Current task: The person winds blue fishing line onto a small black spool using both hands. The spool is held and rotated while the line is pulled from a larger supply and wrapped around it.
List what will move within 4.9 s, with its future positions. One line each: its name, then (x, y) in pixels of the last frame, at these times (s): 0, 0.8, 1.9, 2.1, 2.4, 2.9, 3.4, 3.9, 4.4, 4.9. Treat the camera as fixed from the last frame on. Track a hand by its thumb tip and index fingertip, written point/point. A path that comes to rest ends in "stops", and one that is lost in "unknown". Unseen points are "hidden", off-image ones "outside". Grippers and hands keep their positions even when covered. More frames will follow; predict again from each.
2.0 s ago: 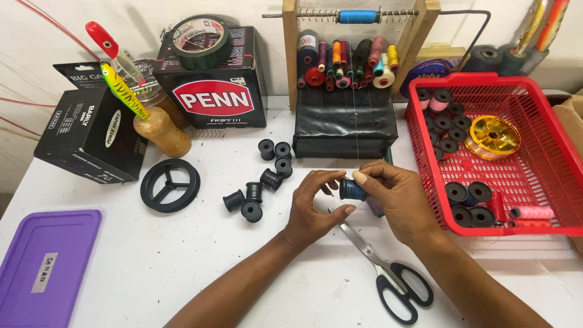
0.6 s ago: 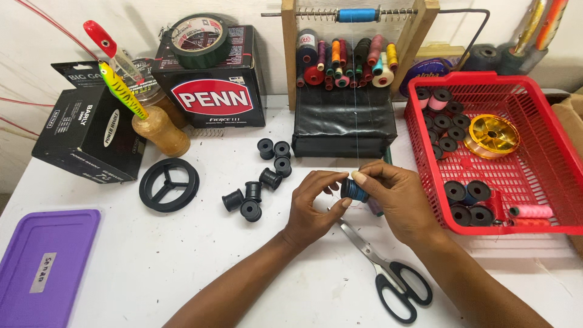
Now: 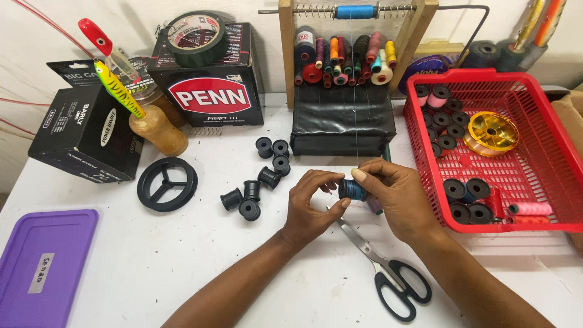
left hand: (351, 198)/(341, 175) (354, 205)/(342, 171) (355, 203)/(345, 174) (351, 198)/(345, 174) (356, 206)/(344, 168) (352, 202)/(346, 177) (355, 202)/(345, 178) (355, 203)/(347, 179) (355, 203)/(348, 180) (360, 208)/(354, 184)

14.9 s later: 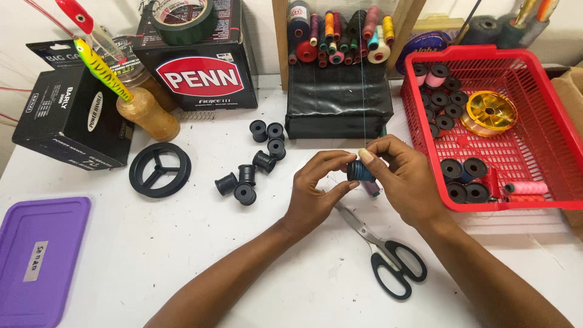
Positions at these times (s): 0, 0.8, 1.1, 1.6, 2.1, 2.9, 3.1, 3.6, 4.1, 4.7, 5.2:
small black spool with blue line: (361, 170) (360, 173) (364, 177) (367, 183) (365, 180) (365, 176) stops
left hand: (357, 182)/(355, 155) (358, 183)/(353, 159) (363, 188)/(359, 165) (366, 193)/(364, 172) (367, 192)/(357, 159) (362, 189)/(359, 162) (363, 190)/(361, 161) (361, 187)/(358, 158) stops
right hand: (364, 153)/(363, 158) (364, 152)/(363, 158) (370, 150)/(368, 154) (372, 145)/(369, 148) (367, 150)/(366, 155) stops

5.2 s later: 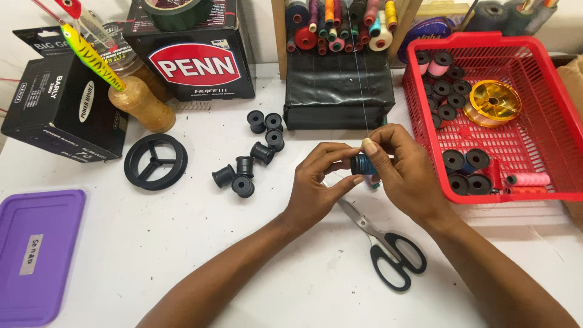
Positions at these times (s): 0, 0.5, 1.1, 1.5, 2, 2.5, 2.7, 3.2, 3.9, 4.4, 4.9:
left hand: (362, 177)/(358, 149) (362, 178)/(358, 149) (361, 178)/(359, 152) (362, 178)/(358, 155) (362, 175)/(356, 146) (358, 174)/(349, 148) (359, 175)/(353, 147) (363, 177)/(357, 150) (364, 180)/(351, 139) stops

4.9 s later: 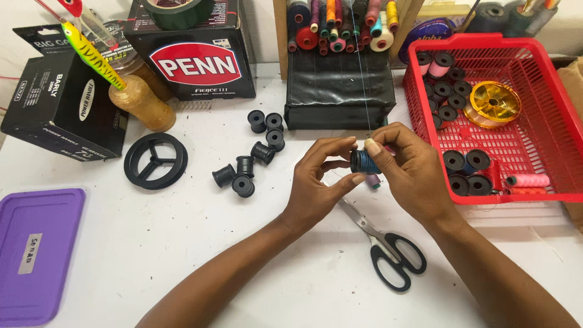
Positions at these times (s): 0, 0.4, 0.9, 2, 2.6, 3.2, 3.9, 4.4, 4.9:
left hand: (364, 175)/(355, 140) (364, 175)/(358, 146) (363, 176)/(360, 147) (366, 174)/(359, 144) (367, 174)/(362, 144) (368, 178)/(366, 144) (364, 174)/(359, 145) (369, 176)/(361, 141) (372, 181)/(364, 142)

